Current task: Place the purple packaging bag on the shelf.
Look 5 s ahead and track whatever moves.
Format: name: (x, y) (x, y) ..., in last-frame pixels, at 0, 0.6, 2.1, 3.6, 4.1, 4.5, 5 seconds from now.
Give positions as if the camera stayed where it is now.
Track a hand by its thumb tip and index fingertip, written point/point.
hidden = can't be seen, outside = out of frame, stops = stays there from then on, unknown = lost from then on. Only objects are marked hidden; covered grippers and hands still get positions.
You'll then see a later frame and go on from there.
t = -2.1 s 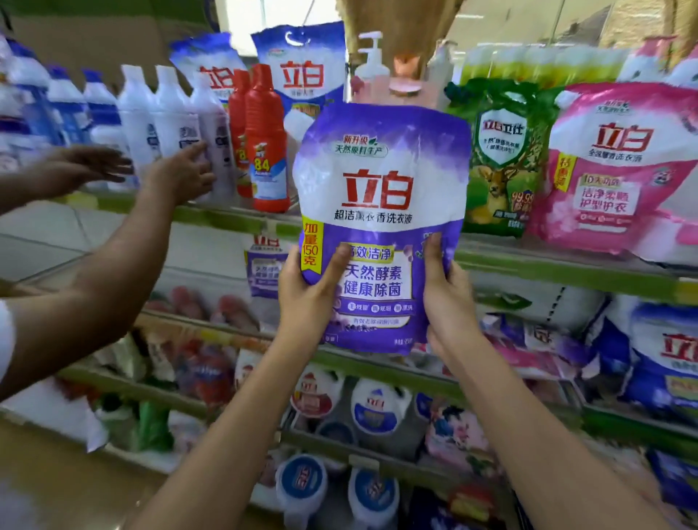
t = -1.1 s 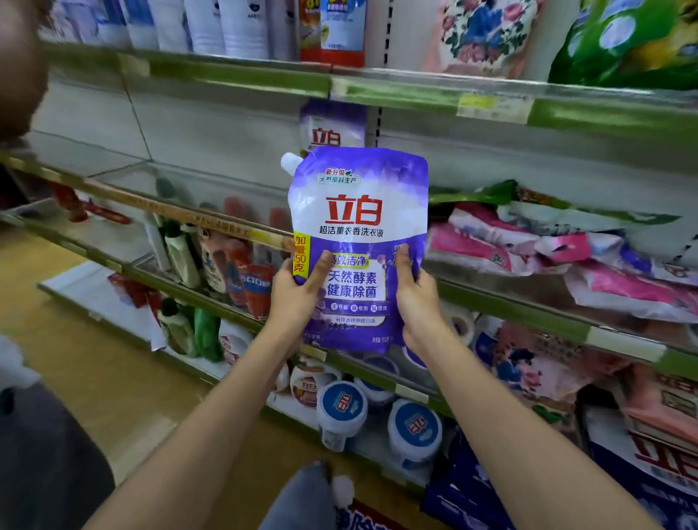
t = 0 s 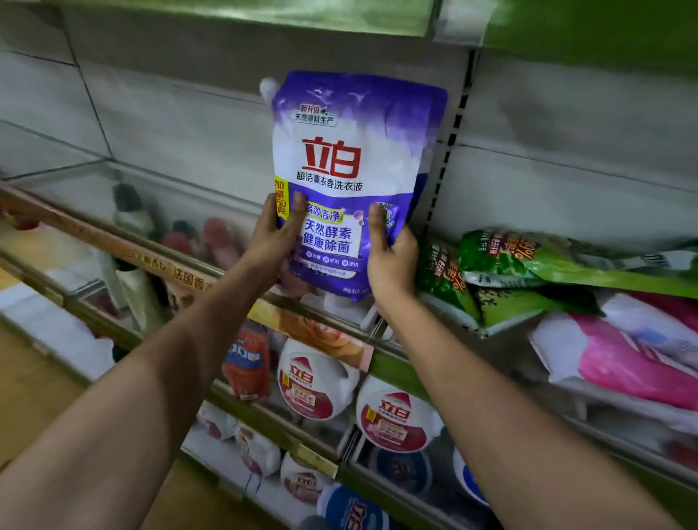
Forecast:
left hand: (306, 200)/(302, 200) (345, 266)/(300, 207) unknown
right hand: (370, 208)/(364, 221) (379, 195)/(379, 196) unknown

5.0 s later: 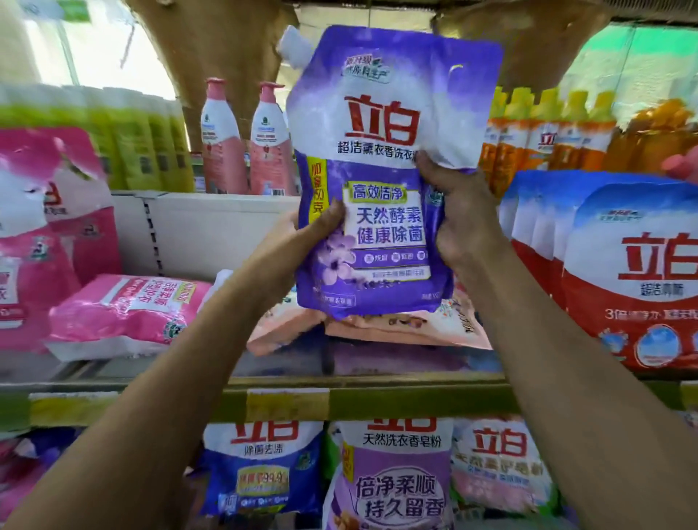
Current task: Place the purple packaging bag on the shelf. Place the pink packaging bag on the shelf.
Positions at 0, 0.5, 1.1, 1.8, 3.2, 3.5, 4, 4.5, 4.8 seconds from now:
purple detergent pouch: (382, 175) (328, 186) (206, 126) (210, 203) (195, 212) stops
pale pink floral pouch: (297, 322) (297, 322) (297, 322) (297, 322) (335, 251) (328, 253) (331, 245) (331, 249) (259, 215)
left hand: (351, 205)/(357, 216) (281, 194)/(297, 216) (172, 138)/(164, 170) (200, 215)/(176, 215) (292, 250)/(260, 226) (307, 273)/(303, 262) (308, 256)/(298, 245) (278, 249)/(299, 285) (151, 222)/(211, 300)
right hand: (405, 163)/(402, 147) (359, 200)/(342, 211) (246, 147)/(248, 152) (248, 224)/(258, 235) (358, 215)/(346, 214) (363, 212)/(353, 216) (358, 243)/(355, 250) (367, 244)/(350, 262) (338, 212)/(301, 222)

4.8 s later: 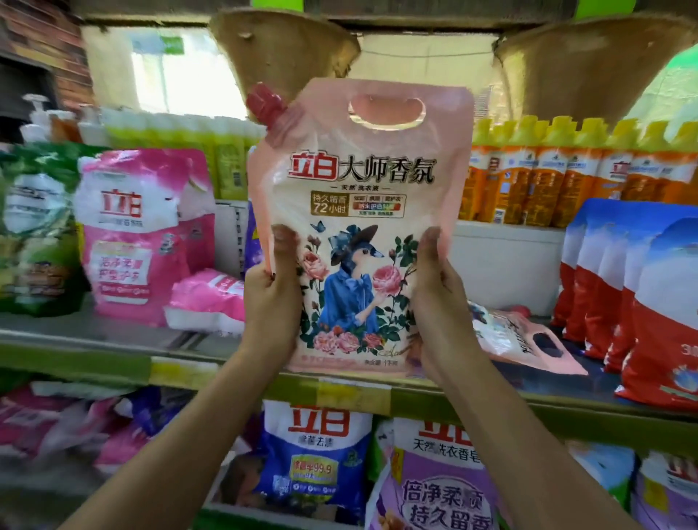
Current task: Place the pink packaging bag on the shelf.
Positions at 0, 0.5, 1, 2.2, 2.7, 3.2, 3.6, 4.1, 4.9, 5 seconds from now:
pale pink floral pouch: (358, 227) (114, 344) outside outside outside outside outside outside outside outside
left hand: (282, 227)/(310, 293) outside/(47, 423) outside outside outside outside outside outside outside outside
right hand: (426, 229)/(391, 235) (198, 319)/(173, 337) outside outside outside outside outside outside outside outside

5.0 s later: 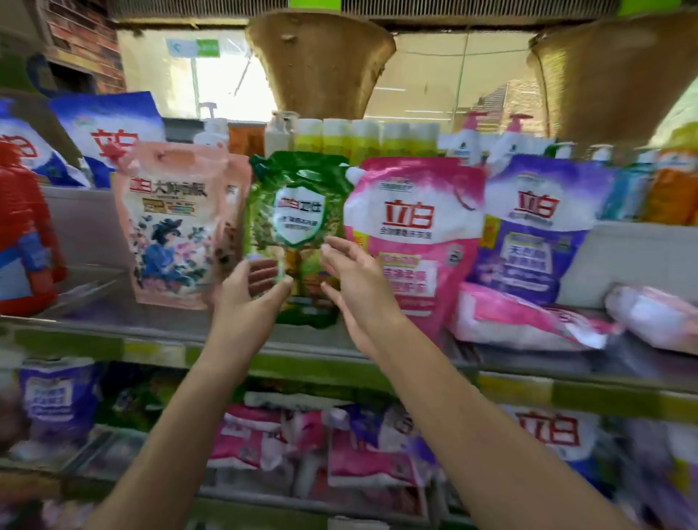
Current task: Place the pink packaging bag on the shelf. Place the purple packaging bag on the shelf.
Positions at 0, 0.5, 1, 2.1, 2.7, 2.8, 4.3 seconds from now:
purple detergent pouch: (532, 229) (532, 229) (528, 229) (548, 227) (584, 223) (590, 233) hidden
left hand: (291, 275)/(282, 260) (586, 344)/(586, 335) (546, 266)/(528, 251) (572, 234)/(563, 254) (565, 226)/(555, 277) (572, 238)/(566, 297) unknown
right hand: (322, 249)/(317, 241) (667, 344)/(668, 336) (617, 277)/(613, 272) (606, 236)/(591, 242) (680, 235)/(647, 244) (687, 251)/(652, 259) unknown

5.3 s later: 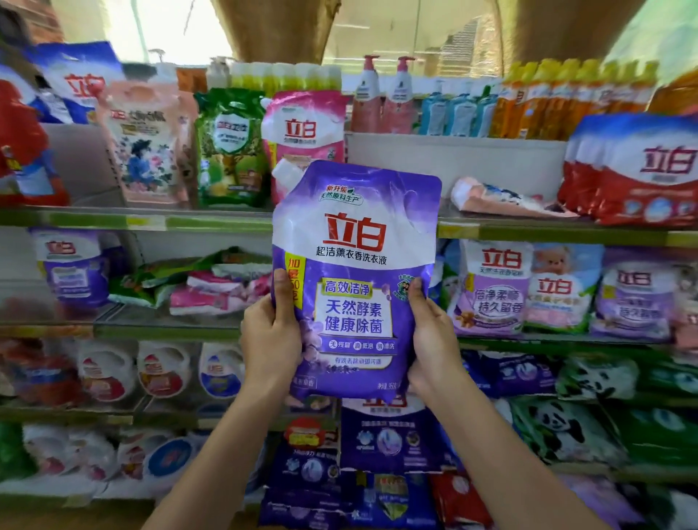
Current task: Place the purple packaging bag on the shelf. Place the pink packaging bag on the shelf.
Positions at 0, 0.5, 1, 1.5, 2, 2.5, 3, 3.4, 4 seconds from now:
purple detergent pouch: (352, 280) (455, 152) (504, 154) (537, 155) stops
bright pink detergent pouch: (407, 180) (407, 180) (407, 180) (407, 180) (407, 180) (397, 182) (407, 151) (411, 143) (391, 143)
left hand: (284, 273)/(302, 316) (408, 149)/(406, 185) (467, 154)/(469, 181) (490, 173)/(483, 168) (390, 171)/(381, 175) (376, 173)/(366, 193) (391, 162)/(384, 165) (398, 168)/(376, 162) (384, 175)/(375, 171)
right hand: (406, 281)/(388, 292) (472, 166)/(464, 169) (520, 159)/(512, 165) (560, 156)/(552, 163) (449, 195)/(459, 191) (399, 183)/(401, 186) (414, 150)/(416, 141) (428, 137)/(428, 136) (404, 145)/(394, 163)

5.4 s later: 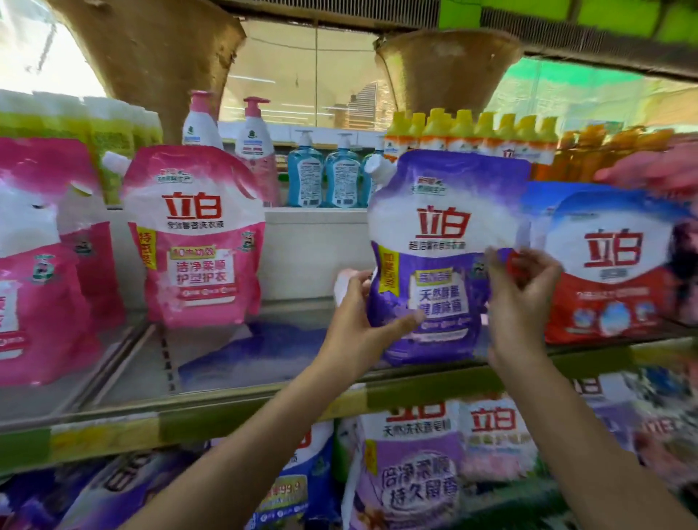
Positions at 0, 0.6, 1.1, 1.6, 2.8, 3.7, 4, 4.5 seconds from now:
purple detergent pouch: (438, 257) (336, 255) (203, 260) stops
pale pink floral pouch: (349, 286) (349, 286) (349, 286) (418, 303) (399, 248) (360, 238) (364, 237) (356, 243)
left hand: (417, 317)/(389, 282) (320, 329)/(293, 289) (188, 338)/(161, 293) (385, 294)/(381, 262) (385, 281)/(340, 257) (350, 300)/(326, 263) (357, 297)/(326, 273) (141, 364)/(150, 362)
right hand: (490, 245)/(513, 248) (363, 283)/(361, 280) (232, 283)/(245, 287) (422, 304)/(433, 306) (437, 221)/(431, 214) (374, 244)/(371, 245) (384, 245)/(419, 247) (290, 288)/(294, 289)

